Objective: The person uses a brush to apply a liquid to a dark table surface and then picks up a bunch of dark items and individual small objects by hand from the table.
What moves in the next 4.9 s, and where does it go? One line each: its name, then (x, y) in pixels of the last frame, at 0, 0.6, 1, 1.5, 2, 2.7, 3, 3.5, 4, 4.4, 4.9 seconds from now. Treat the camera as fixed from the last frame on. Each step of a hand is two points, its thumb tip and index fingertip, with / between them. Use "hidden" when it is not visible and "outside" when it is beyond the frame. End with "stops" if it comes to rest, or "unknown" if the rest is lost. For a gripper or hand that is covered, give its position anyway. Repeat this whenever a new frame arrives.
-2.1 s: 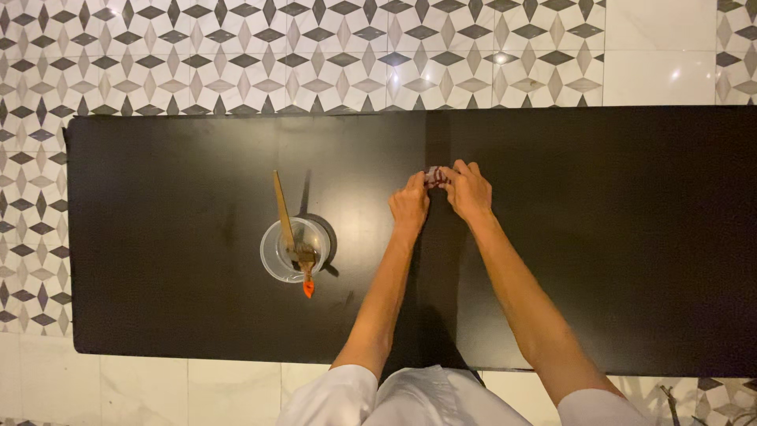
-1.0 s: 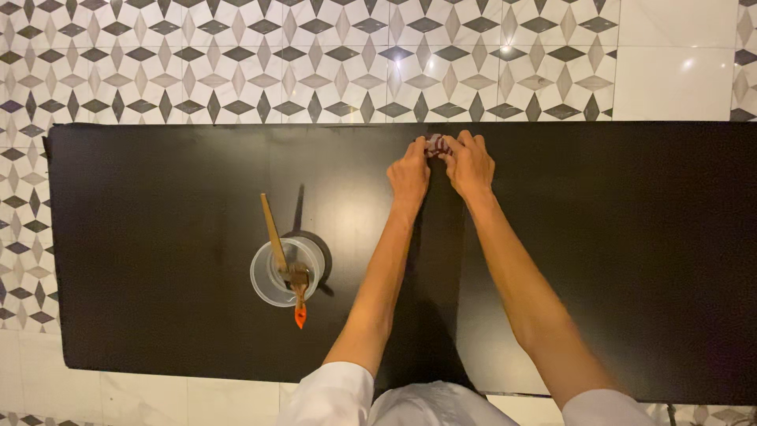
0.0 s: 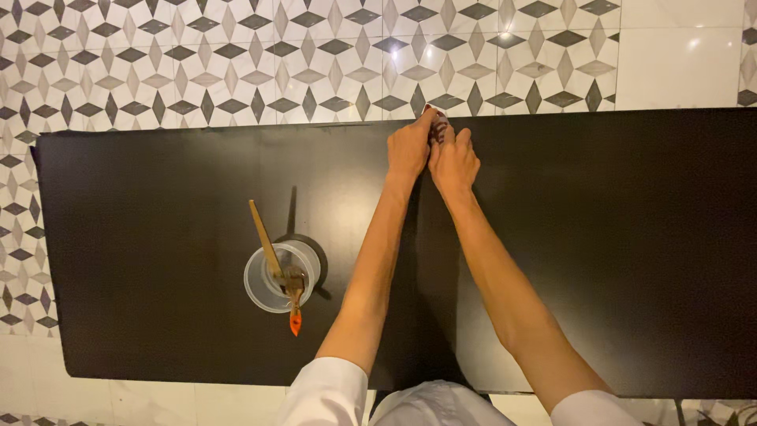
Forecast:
maroon and white patterned cloth: (438, 123) (444, 159) (445, 185) (441, 225) (440, 259) (434, 306) (432, 329) (431, 354) (433, 359) (430, 355) (425, 338)
left hand: (431, 131)/(434, 115) (431, 165)/(440, 142) (433, 193)/(438, 172) (427, 227)/(432, 210) (424, 260)/(427, 248) (420, 304)/(423, 294) (420, 327)/(421, 319) (421, 352)/(420, 345) (417, 355)/(423, 342) (416, 349)/(421, 342) (411, 336)/(417, 321)
right hand: (433, 145)/(447, 130) (441, 177)/(451, 159) (443, 204)/(453, 190) (441, 243)/(449, 225) (446, 278)/(448, 257) (441, 326)/(442, 308) (439, 349)/(438, 331) (441, 374)/(439, 354) (435, 379)/(440, 362) (426, 368)/(439, 354) (422, 354)/(434, 339)

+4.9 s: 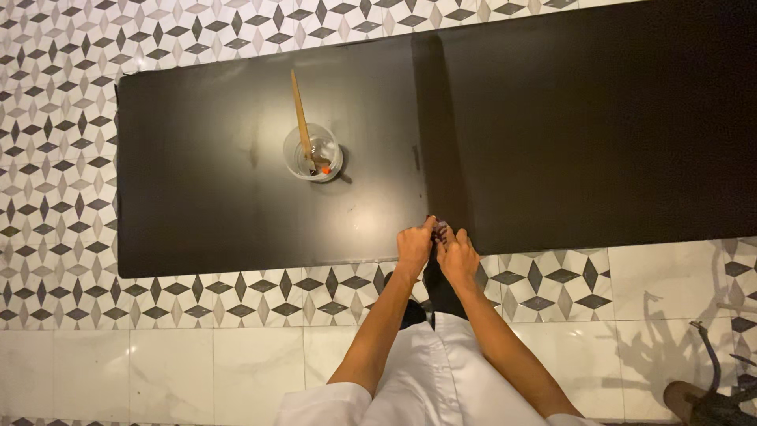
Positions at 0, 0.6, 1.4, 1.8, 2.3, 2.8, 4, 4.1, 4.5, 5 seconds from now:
maroon and white patterned cloth: (440, 232) (438, 198) (436, 141) (432, 119) (427, 95) (428, 78) (437, 85) (439, 92) (441, 121) (444, 156)
left hand: (428, 237)/(432, 218) (427, 203)/(431, 188) (425, 152)/(426, 133) (420, 132)/(422, 113) (416, 103)/(419, 90) (419, 84)/(419, 73) (431, 100)/(429, 81) (430, 108)/(430, 87) (435, 140)/(432, 117) (439, 170)/(432, 149)
right hand: (439, 245)/(448, 228) (439, 210)/(447, 194) (437, 152)/(445, 136) (435, 128)/(441, 114) (430, 105)/(434, 89) (428, 87)/(432, 72) (435, 94)/(444, 89) (438, 102)/(446, 95) (446, 133)/(451, 124) (454, 165)/(455, 156)

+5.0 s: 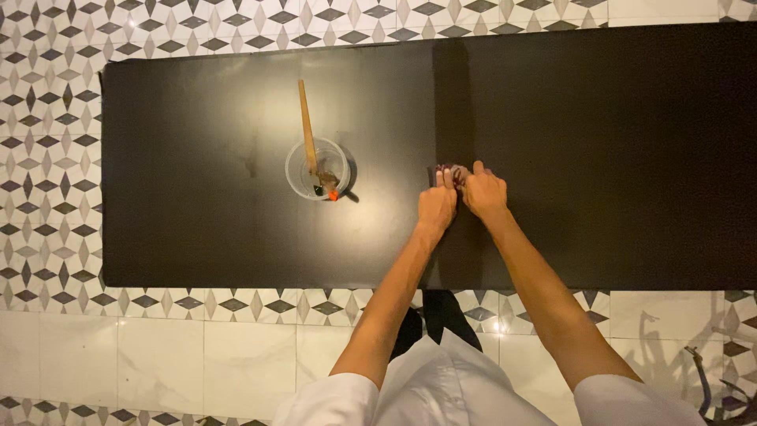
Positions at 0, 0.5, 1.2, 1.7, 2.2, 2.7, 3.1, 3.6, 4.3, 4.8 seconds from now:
maroon and white patterned cloth: (454, 176) (457, 210) (463, 249) (462, 270) (459, 283) (446, 299) (445, 297) (441, 306) (406, 297) (346, 245)
left hand: (448, 190)/(442, 167) (451, 230)/(446, 202) (460, 268)/(454, 241) (457, 291)/(453, 263) (455, 309)/(454, 279) (445, 307)/(433, 276) (449, 293)/(441, 277) (448, 288)/(439, 280) (410, 269)/(400, 263) (355, 243)/(342, 230)
right hand: (465, 187)/(466, 177) (467, 226)/(464, 206) (479, 267)/(474, 244) (478, 287)/(473, 265) (471, 302)/(472, 280) (454, 315)/(464, 299) (448, 316)/(456, 294) (450, 322)/(451, 300) (421, 310)/(417, 292) (391, 241)/(394, 219)

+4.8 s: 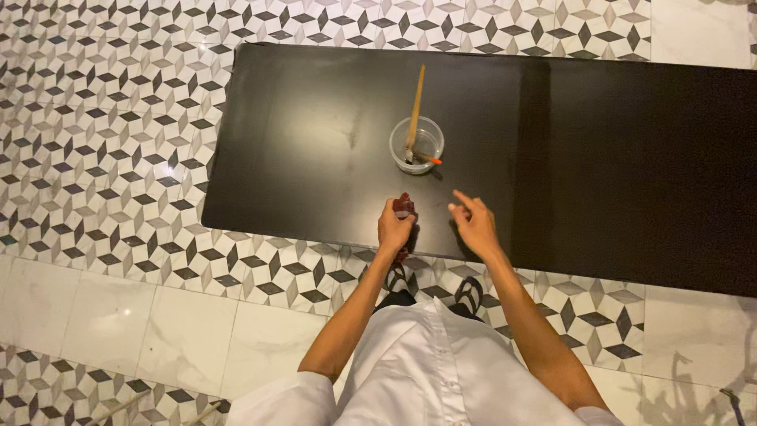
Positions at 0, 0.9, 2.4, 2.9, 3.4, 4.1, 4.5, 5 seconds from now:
short brush with orange-tipped handle: (428, 159) (426, 157) (444, 166) (446, 167) (448, 168) (451, 169) stops
left hand: (413, 215)/(402, 203) (409, 209)/(420, 168) stops
right hand: (451, 208)/(455, 192) (432, 174)/(438, 157) (451, 190)/(449, 168) (454, 193)/(452, 171) (458, 187)/(456, 170) (463, 174)/(462, 172) (468, 178)/(466, 176) (469, 180)/(466, 176)

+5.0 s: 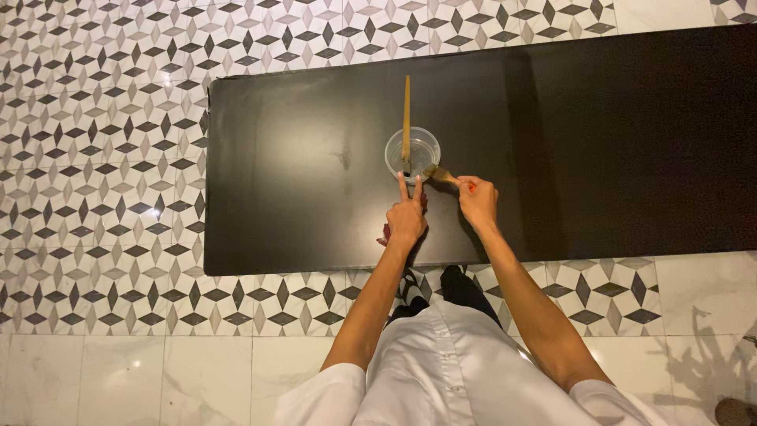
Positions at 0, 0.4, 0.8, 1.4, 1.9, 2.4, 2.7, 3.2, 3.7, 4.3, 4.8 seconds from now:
maroon and white patterned cloth: (403, 219) (405, 220) (406, 219) (429, 213) (437, 181) (439, 177) (440, 176) (440, 177) (439, 180) (438, 181) (436, 187)
short brush with orange-tipped handle: (450, 179) (449, 179) (448, 178) (504, 121) (516, 75) (507, 64) (502, 61) (503, 71) (505, 88) (506, 110) (507, 133)
left hand: (417, 220)/(416, 177) (418, 219)/(417, 176) (420, 215)/(415, 176) (438, 217)/(435, 184) (444, 186)/(444, 158) (447, 182)/(446, 155) (450, 181)/(447, 155) (450, 181)/(447, 155) (448, 184)/(446, 158) (446, 186)/(446, 160) (442, 193)/(445, 165)
right hand: (464, 181)/(460, 177) (464, 181)/(461, 179) (465, 179)/(461, 176) (521, 137)/(517, 129) (524, 84)/(522, 76) (515, 72)/(515, 62) (511, 73)/(508, 60) (514, 78)/(506, 74) (517, 89)/(511, 86) (525, 110)/(513, 110) (527, 133)/(516, 132)

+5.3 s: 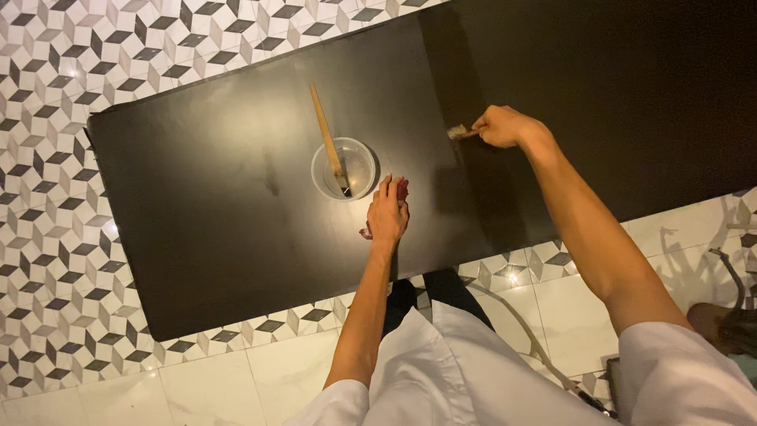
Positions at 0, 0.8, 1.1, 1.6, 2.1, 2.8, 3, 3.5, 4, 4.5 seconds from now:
maroon and white patterned cloth: (394, 201) (397, 222) (397, 227) stops
short brush with orange-tipped handle: (467, 133) (481, 174) (486, 191) (494, 223) (498, 240) (508, 258) (508, 261) (505, 249) (503, 233) (496, 212)
left hand: (401, 205)/(398, 178) (405, 225)/(404, 201) (406, 232)/(404, 206) stops
right hand: (487, 131)/(475, 126) (501, 177)/(491, 169) (506, 194)/(496, 186) (515, 228)/(504, 217) (520, 245)/(506, 235) (522, 262)/(513, 254) (522, 264)/(510, 259) (518, 247)/(509, 242) (518, 229)/(507, 224) (513, 209)/(505, 205)

